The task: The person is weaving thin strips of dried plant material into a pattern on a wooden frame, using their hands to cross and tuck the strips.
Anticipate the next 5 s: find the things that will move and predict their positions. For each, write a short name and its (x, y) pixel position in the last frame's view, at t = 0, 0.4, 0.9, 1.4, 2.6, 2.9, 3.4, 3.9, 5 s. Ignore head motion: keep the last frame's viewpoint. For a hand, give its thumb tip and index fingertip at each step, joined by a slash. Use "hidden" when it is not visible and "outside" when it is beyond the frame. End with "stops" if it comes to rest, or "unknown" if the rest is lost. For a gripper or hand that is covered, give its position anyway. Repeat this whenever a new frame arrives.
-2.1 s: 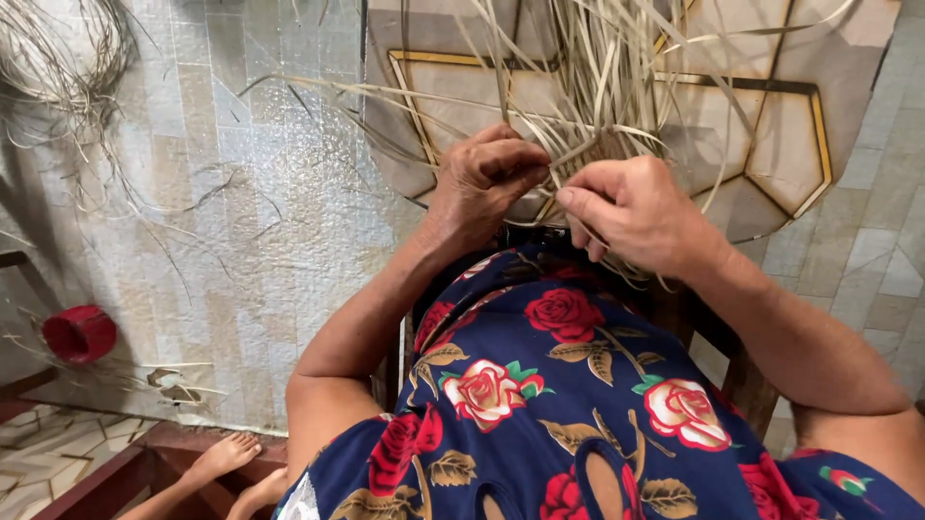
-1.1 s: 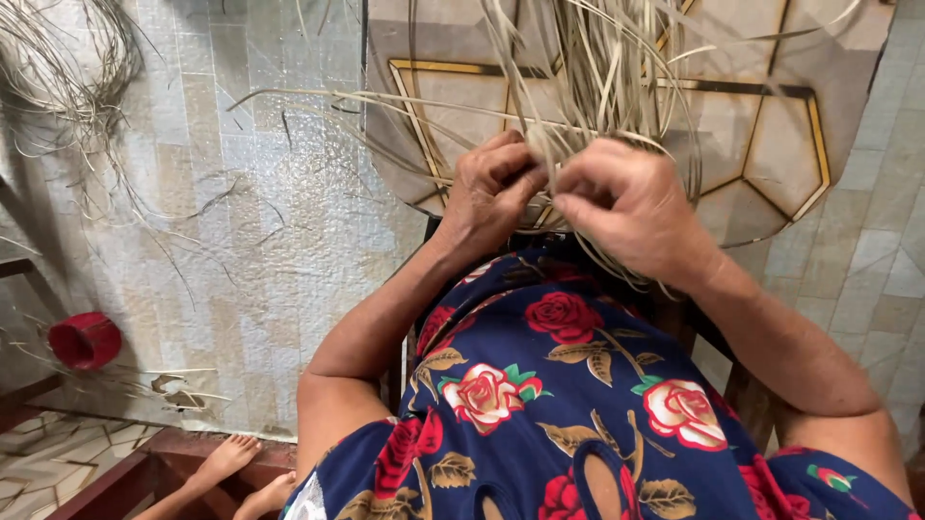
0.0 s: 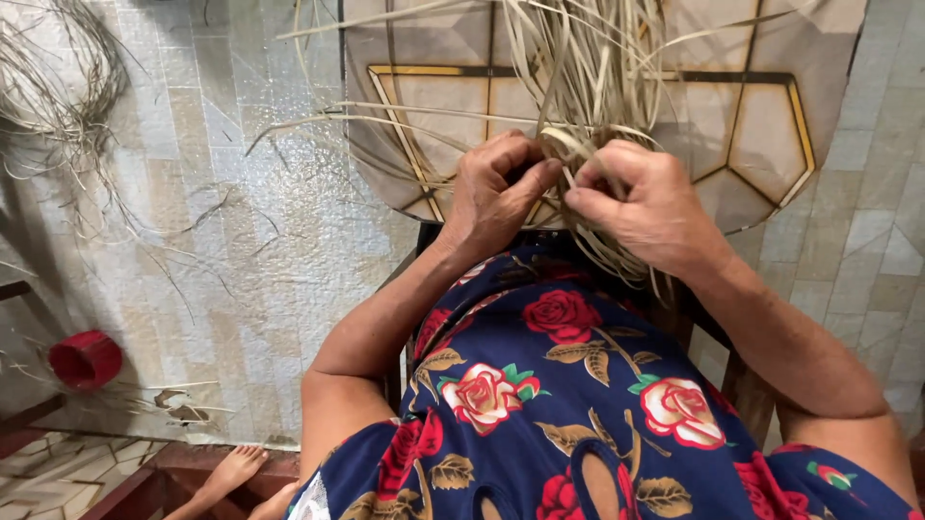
left hand: (562, 163)/(545, 175) (555, 169)/(538, 174) (560, 156)/(542, 171) (566, 159)/(543, 177) (558, 157)/(553, 161) (568, 154)/(557, 156) (574, 154)/(553, 167) (567, 170)/(554, 177) (567, 148)/(546, 157)
right hand: (573, 199)/(581, 192) (604, 161)/(575, 133) (559, 206)/(569, 196) (589, 195)/(595, 196) (572, 179)/(573, 166) (590, 191)/(614, 186) (580, 188)/(594, 186) (603, 156)/(589, 107) (593, 185)/(585, 186)

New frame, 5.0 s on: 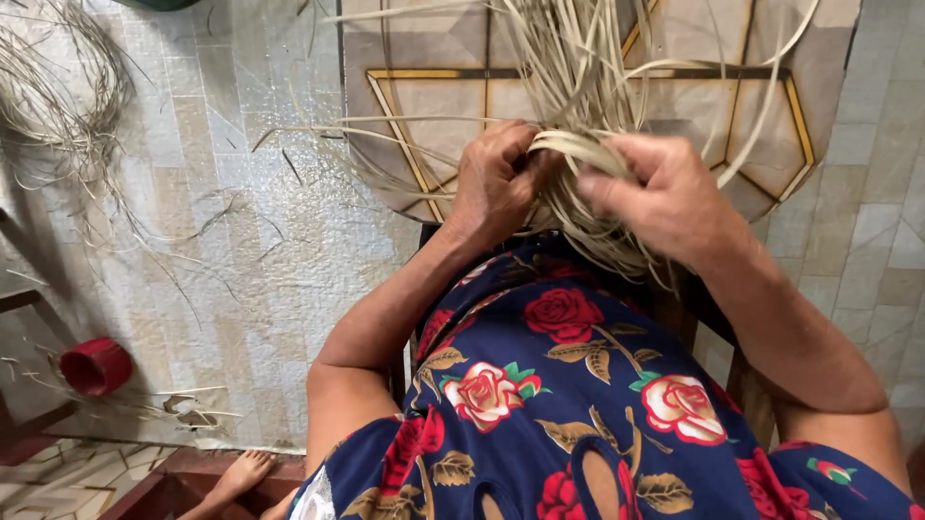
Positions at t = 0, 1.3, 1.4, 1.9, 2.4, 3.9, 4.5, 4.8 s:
left hand: (562, 151)/(542, 159) (558, 150)/(553, 151) (563, 150)/(557, 150) (557, 151)/(557, 149) (563, 151)/(562, 146) (551, 150)/(556, 139) (569, 135)/(561, 120) (501, 30)/(497, 26)
right hand: (588, 186)/(580, 188) (580, 178)/(600, 154) (576, 170)/(594, 152) (590, 169)/(602, 158) (585, 175)/(596, 177) (584, 189)/(599, 168) (587, 230)/(598, 211) (600, 245)/(595, 239)

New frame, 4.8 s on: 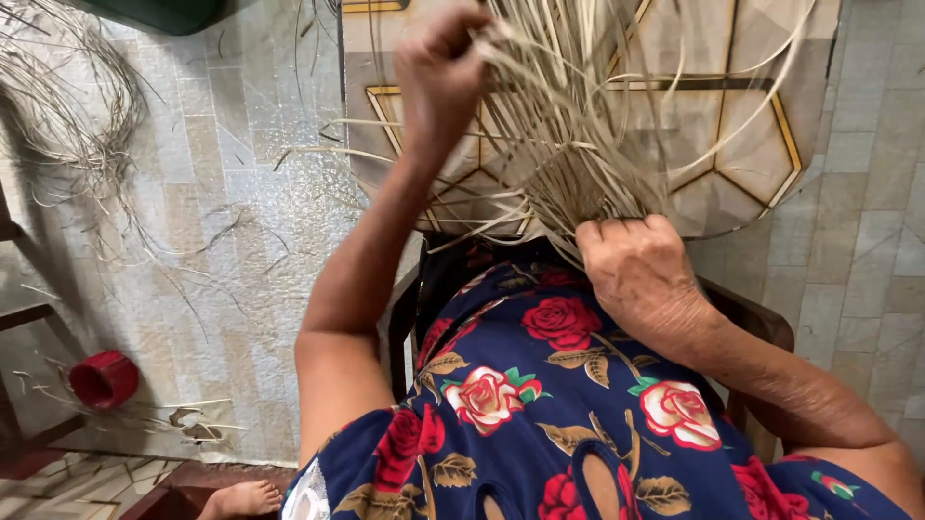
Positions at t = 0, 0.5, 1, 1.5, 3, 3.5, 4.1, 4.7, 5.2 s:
bundle of partly woven dried plant strips: (581, 152) (574, 157) (572, 154) (577, 153) (565, 143) (560, 144) (561, 142) (561, 143) (573, 145)
left hand: (497, 40)/(493, 35) (423, 54)/(397, 58) (532, 191)/(496, 193) (518, 220)/(495, 224) (542, 157)/(529, 159) (563, 147)/(538, 146) (511, 159)/(507, 153) (165, 174)/(110, 159) (521, 173)/(501, 166)
right hand: (598, 248)/(592, 242) (598, 241)/(597, 245) (550, 213)/(560, 186) (518, 226)/(504, 217) (588, 177)/(588, 156) (569, 143)/(552, 137) (558, 152)/(552, 146) (568, 145)/(558, 143) (542, 238)/(559, 213)

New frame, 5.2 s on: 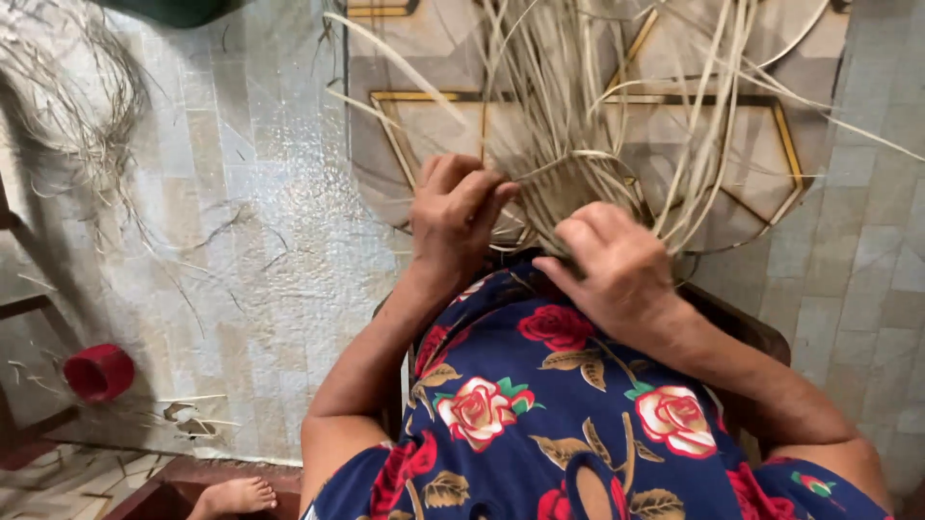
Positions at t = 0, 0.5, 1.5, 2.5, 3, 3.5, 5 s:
left hand: (523, 186)/(501, 178) (512, 182)/(506, 187) (511, 182)/(515, 173) (527, 185)/(530, 178) (532, 181)/(532, 180) (531, 175)/(530, 177) (544, 183)/(542, 188)
right hand: (543, 250)/(560, 227) (552, 192)/(545, 183) (525, 206)/(526, 200) (554, 237)/(545, 232) (555, 203)/(554, 207) (567, 202)/(557, 207) (593, 197)/(579, 217)

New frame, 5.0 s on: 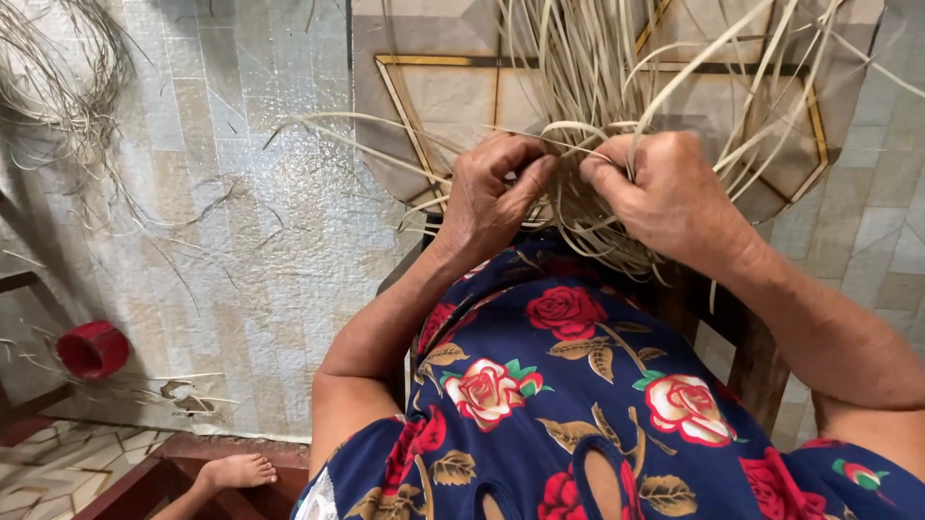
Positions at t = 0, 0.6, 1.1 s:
right hand: (606, 175)/(590, 196) (576, 193)/(579, 184) (585, 180)/(575, 184)

